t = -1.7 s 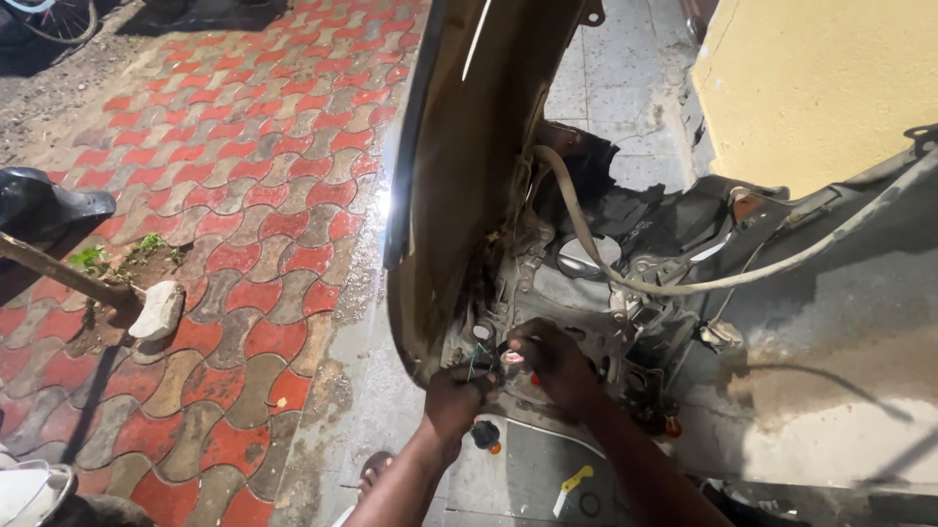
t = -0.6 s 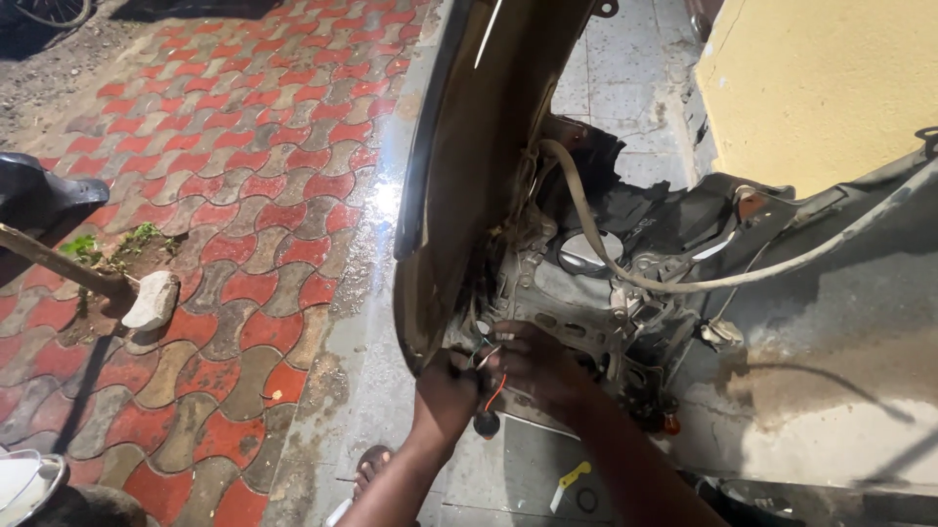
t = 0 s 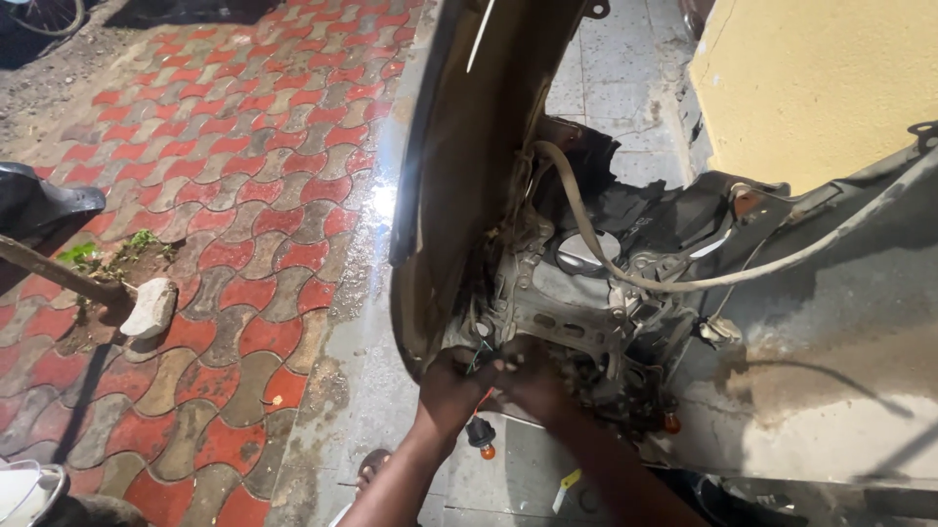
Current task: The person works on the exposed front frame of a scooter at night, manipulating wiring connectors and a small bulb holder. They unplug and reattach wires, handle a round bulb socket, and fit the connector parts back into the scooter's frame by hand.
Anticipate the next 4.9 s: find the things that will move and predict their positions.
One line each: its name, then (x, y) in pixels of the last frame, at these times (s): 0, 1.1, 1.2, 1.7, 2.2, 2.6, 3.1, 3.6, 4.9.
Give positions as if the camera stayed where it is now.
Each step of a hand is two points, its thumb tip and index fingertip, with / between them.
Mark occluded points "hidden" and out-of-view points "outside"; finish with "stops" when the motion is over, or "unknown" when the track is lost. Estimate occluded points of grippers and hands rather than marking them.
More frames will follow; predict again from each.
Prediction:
roll of black electrical tape: (494, 362) (505, 346) (506, 343) (482, 356) (490, 350) (495, 344) (502, 347) (497, 358) (499, 356)
black bulb socket with amber bulb and wires: (481, 433) (474, 435) (472, 435) (487, 428) (506, 426) (499, 432) (479, 440) (476, 433) (497, 423)
left hand: (497, 363)/(492, 369) (496, 376)/(497, 372) (495, 375)/(497, 372) (489, 380)/(497, 368) (482, 372)/(486, 365) (488, 376)/(492, 373) (506, 370)/(507, 366) (502, 378)/(498, 369) (478, 373)/(494, 362)
right hand: (491, 373)/(504, 355) (509, 350)/(512, 336) (504, 356)/(507, 337) (495, 354)/(492, 340) (490, 364)/(494, 344) (495, 358)/(503, 332) (511, 357)/(504, 353) (506, 380)/(514, 368) (489, 371)/(496, 351)

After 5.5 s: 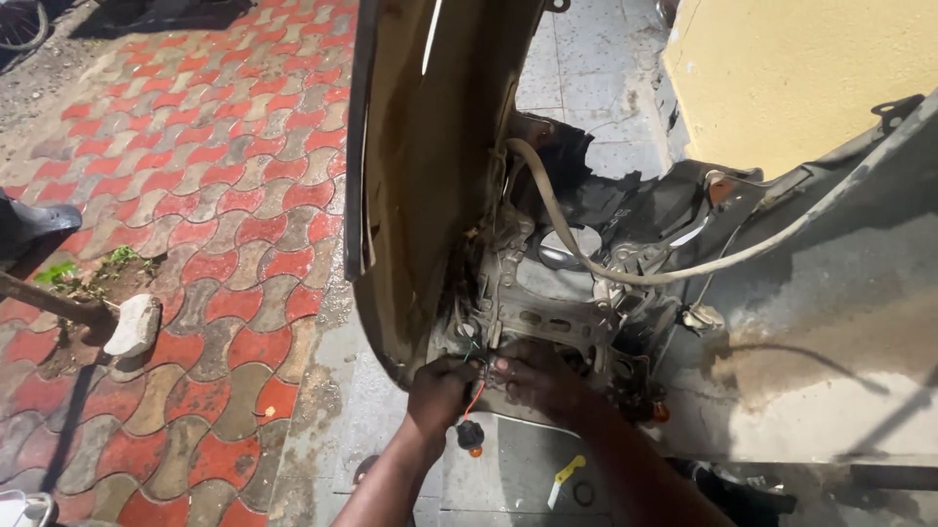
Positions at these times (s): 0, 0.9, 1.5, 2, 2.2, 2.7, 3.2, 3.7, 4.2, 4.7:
roll of black electrical tape: (490, 360) (476, 359) (477, 360) (480, 367) (483, 363) (485, 367) (488, 370) (463, 371) (470, 373) hidden
black bulb socket with amber bulb and wires: (471, 435) (491, 429) (482, 427) (477, 438) (474, 437) (463, 434) (477, 432) (491, 433) stops
left hand: (476, 367)/(483, 371) (489, 383)/(492, 368) (458, 372)/(461, 371) (467, 375)/(468, 373) (466, 378)/(473, 373) (473, 383)/(467, 379) (478, 386)/(476, 377) (488, 389)/(488, 368) (489, 386)/(478, 365) (489, 368)/(487, 375)
right hand: (501, 372)/(497, 369) (492, 383)/(482, 367) (488, 355)/(488, 360) (492, 374)/(492, 360) (503, 378)/(489, 354) (502, 405)/(504, 393) (493, 363)/(494, 372) (484, 371)/(472, 361) (488, 366)/(480, 345) (485, 378)/(494, 369)

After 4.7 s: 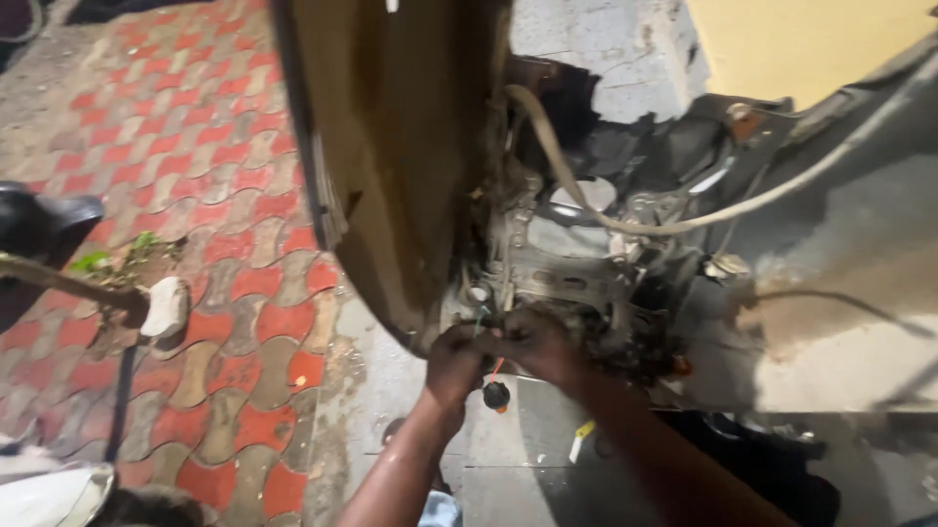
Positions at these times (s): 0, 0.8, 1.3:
right hand: (493, 345)/(502, 335) (518, 358)/(517, 348) (496, 349)/(500, 338)

